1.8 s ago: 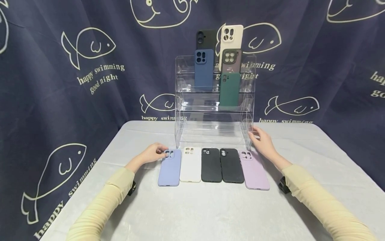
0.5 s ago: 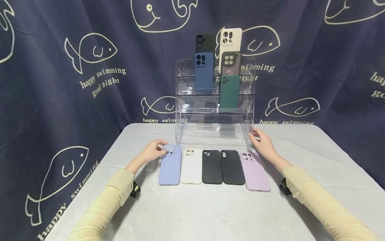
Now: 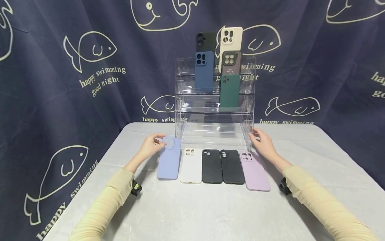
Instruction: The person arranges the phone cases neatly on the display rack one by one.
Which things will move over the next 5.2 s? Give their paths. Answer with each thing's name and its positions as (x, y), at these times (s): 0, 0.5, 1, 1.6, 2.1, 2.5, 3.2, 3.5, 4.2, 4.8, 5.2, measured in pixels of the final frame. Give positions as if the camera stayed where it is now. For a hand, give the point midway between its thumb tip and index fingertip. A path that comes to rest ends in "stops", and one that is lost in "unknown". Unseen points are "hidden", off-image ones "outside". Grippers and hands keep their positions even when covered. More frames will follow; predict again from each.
periwinkle blue phone case: (170, 158) (170, 149) (178, 136) (186, 118) (194, 101) (197, 93) (202, 87) (205, 92) stops
left hand: (169, 140) (167, 131) (174, 118) (182, 101) (188, 84) (191, 76) (196, 71) (200, 75) (194, 83) (192, 99) (189, 109)

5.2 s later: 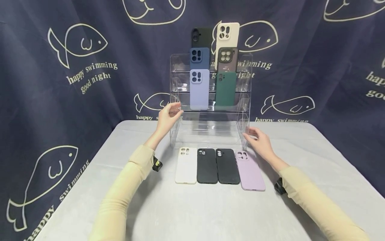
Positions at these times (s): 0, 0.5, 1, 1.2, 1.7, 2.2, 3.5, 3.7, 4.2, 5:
left hand: (184, 107) (182, 121) (181, 130) (180, 134) (184, 143) (187, 149) (185, 153) (185, 155) (183, 157) (182, 143)

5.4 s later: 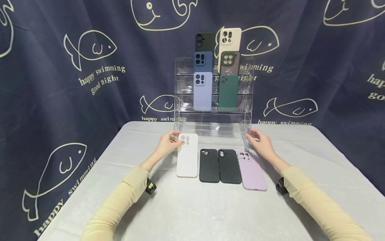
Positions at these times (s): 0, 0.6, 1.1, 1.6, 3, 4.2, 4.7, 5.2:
white phone case: (188, 155) (192, 144) (202, 133) (210, 120) (227, 110) stops
left hand: (186, 138) (190, 127) (198, 116) (207, 103) (225, 95) (216, 117) (210, 126) (205, 133)

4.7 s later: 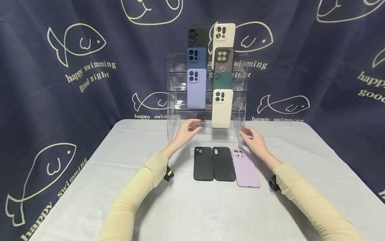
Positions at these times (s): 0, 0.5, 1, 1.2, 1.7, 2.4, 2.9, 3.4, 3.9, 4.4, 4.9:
black phone case: (203, 163) (203, 163) (203, 163) (203, 163) (203, 163) (203, 166) (203, 167) (203, 169) (203, 162) (203, 158) (203, 156)
left hand: (205, 124) (200, 131) (199, 138) (200, 141) (204, 151) (202, 153) (201, 154) (199, 156) (201, 147) (201, 141) (201, 136)

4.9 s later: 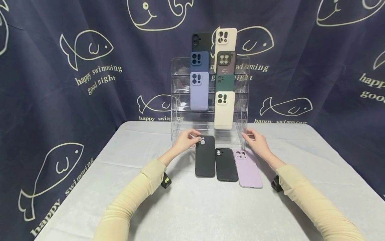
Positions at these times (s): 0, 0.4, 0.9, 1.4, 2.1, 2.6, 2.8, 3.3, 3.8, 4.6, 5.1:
black phone case: (205, 156) (204, 154) (199, 141) (190, 126) (191, 107) (194, 106) (195, 107) (197, 111) stops
left hand: (204, 137) (203, 135) (195, 124) (186, 109) (186, 91) (190, 90) (192, 92) (192, 94) (185, 100) (175, 119) (169, 126)
right hand: (249, 132) (248, 132) (248, 132) (248, 132) (248, 132) (248, 133) (248, 133) (248, 133) (247, 132) (249, 142) (250, 152)

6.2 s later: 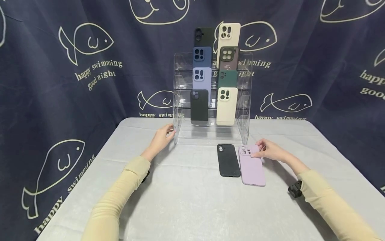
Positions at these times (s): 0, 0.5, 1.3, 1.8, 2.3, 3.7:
lilac pink phone case: (252, 165) (253, 159) (241, 137) (226, 129) (211, 124) (199, 125)
right hand: (259, 151) (262, 139) (254, 119) (239, 111) (224, 107) (211, 110)

